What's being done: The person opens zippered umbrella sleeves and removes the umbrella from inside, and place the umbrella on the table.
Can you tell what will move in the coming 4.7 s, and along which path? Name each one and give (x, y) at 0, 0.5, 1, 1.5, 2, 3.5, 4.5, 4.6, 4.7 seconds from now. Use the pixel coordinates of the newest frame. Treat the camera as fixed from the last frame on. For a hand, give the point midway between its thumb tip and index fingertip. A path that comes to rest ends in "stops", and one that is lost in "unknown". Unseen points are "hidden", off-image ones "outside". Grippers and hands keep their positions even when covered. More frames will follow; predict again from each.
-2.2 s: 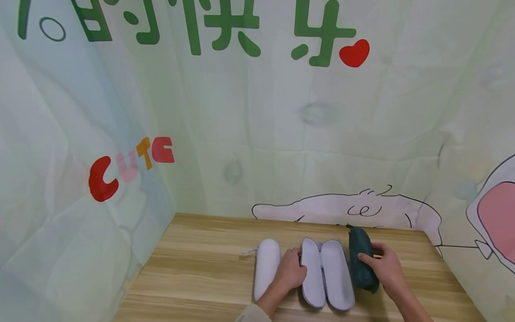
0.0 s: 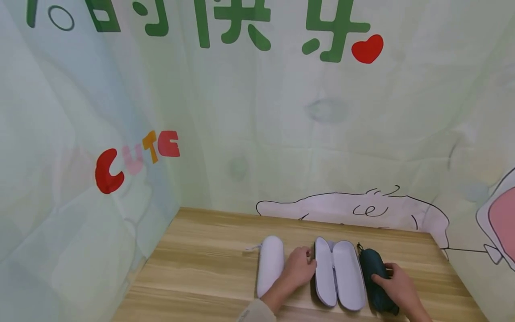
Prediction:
white zippered umbrella case with strap: (270, 267) (270, 267) (270, 267) (270, 267) (271, 271) (272, 271) (260, 269) (261, 267) (260, 265)
left hand: (303, 255) (303, 250) (292, 248) (276, 243) (258, 240) (259, 253) stops
right hand: (367, 268) (363, 255) (338, 249) (324, 250) (310, 247) (269, 265) (266, 270) (269, 265) (272, 260)

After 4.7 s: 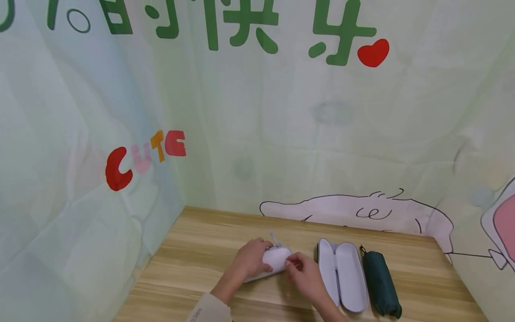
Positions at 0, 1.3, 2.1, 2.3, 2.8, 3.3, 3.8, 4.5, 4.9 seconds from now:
right hand: (275, 260) (273, 250) (276, 251) (278, 252) (283, 253) (284, 254) (286, 257) (287, 260) (288, 254)

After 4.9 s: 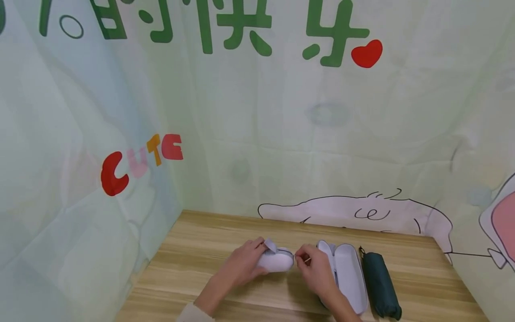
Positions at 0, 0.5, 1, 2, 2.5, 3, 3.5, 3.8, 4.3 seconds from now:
white zippered umbrella case with strap: (263, 261) (269, 256) (271, 254) (271, 256) (271, 258) (266, 267) (260, 277) stops
left hand: (260, 257) (261, 254) (262, 252) (261, 248) (262, 246) (259, 250) (253, 259) stops
right hand: (286, 257) (290, 250) (290, 248) (286, 243) (284, 242) (281, 243) (276, 256) (276, 258) (275, 260)

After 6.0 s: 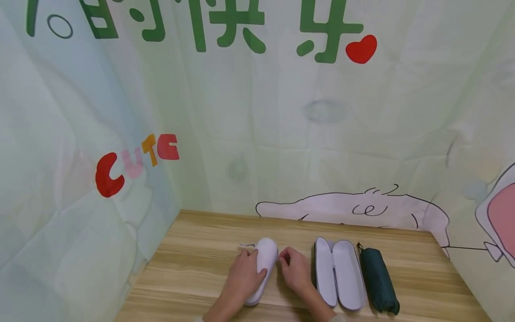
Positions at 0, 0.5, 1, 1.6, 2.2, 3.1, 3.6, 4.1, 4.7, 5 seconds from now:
right hand: (270, 257) (270, 259) (269, 261) (267, 263) (267, 263) (265, 269) (265, 273) (263, 275) (262, 280) (260, 284)

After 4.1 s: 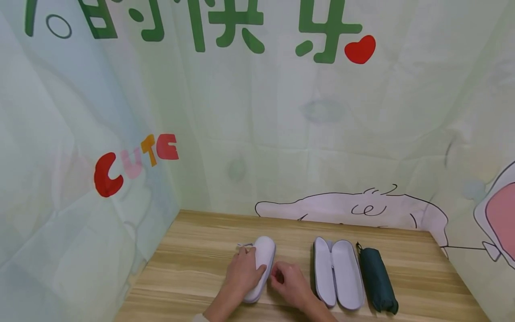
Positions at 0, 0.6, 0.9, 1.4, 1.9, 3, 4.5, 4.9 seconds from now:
left hand: (251, 255) (251, 256) (251, 255) (250, 254) (254, 251) (262, 266) (262, 265) unknown
right hand: (262, 275) (261, 279) (259, 284) (260, 284) (268, 269) (272, 264) (276, 274) (275, 277)

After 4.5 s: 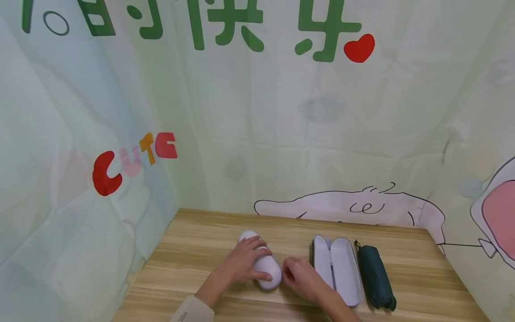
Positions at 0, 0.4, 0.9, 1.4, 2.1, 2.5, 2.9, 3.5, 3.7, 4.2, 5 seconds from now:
right hand: (275, 272) (274, 275) (274, 279) (271, 282) (266, 287) (266, 287) (269, 284) (276, 272) (277, 268) (277, 266) (275, 271)

